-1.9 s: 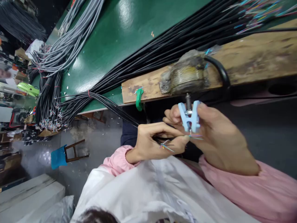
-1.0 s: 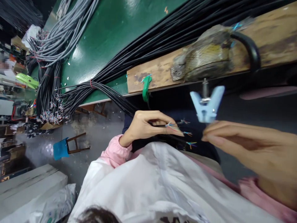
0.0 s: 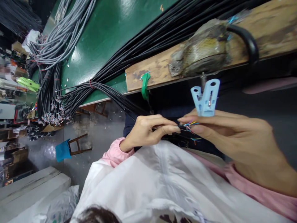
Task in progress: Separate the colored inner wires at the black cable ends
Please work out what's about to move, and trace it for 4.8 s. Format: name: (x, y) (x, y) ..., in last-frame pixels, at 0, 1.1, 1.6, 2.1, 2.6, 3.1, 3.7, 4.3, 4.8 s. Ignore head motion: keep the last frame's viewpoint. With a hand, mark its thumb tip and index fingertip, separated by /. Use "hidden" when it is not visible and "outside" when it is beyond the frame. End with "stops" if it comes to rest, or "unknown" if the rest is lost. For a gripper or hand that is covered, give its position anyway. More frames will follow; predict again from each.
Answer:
left hand: (186, 132)/(177, 132) (182, 133)/(178, 134) (169, 137)/(194, 144) (192, 135)/(190, 128) (222, 134)/(185, 130) (211, 130)/(183, 130) (182, 126)/(179, 133) (220, 143)/(183, 138) (240, 127)/(192, 128)
right hand: (187, 126)/(182, 120) (185, 124)/(183, 129) (199, 121)/(200, 130) (198, 128)/(192, 135) (223, 82)/(190, 99) (218, 109)/(188, 119) (183, 122)/(181, 128) (212, 100)/(200, 109) (223, 78)/(188, 107)

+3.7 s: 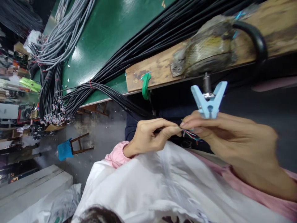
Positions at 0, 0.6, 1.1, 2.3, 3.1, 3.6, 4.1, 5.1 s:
bunch of black cables with colored wire ends: (127, 106) (128, 105) (129, 104) (128, 104) (131, 113) (115, 99) (121, 106) (126, 108)
left hand: (183, 129)/(180, 135) (222, 148)/(184, 140) (243, 132)/(193, 130) (220, 148)/(193, 136) (113, 45)/(113, 43) unknown
right hand: (185, 124)/(183, 130) (214, 102)/(202, 110) (226, 81)/(190, 109) (207, 114)/(200, 125) (150, 135)/(144, 122) (147, 130)/(142, 126) (163, 125)/(160, 126) (192, 129)/(185, 133)

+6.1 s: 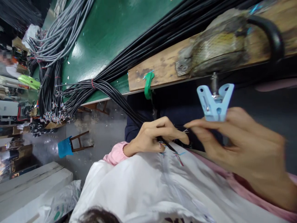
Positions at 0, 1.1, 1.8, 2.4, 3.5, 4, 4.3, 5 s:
left hand: (173, 146)/(183, 141) (182, 143)/(171, 131) (183, 137)/(182, 137) (196, 141)/(184, 139) (237, 144)/(190, 134) (252, 141)/(194, 134) (211, 144)/(191, 134) (182, 133)/(180, 137)
right hand: (198, 123)/(192, 127) (182, 130)/(181, 134) (189, 130)/(185, 131) (205, 123)/(204, 129) (244, 82)/(191, 105) (255, 80)/(185, 106) (219, 116)/(208, 122) (188, 128)/(178, 126)

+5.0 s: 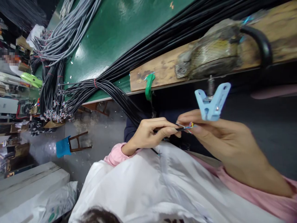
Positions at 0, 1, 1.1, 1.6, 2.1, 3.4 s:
left hand: (181, 131)/(178, 136) (189, 132)/(196, 120) (184, 132)/(197, 125) (174, 141)/(184, 154) (202, 145)/(184, 139) (225, 143)/(204, 139)
right hand: (186, 126)/(177, 125) (186, 125)/(180, 126) (188, 126)/(182, 127) (199, 127)/(193, 132) (201, 127)/(197, 135) (228, 132)/(215, 138)

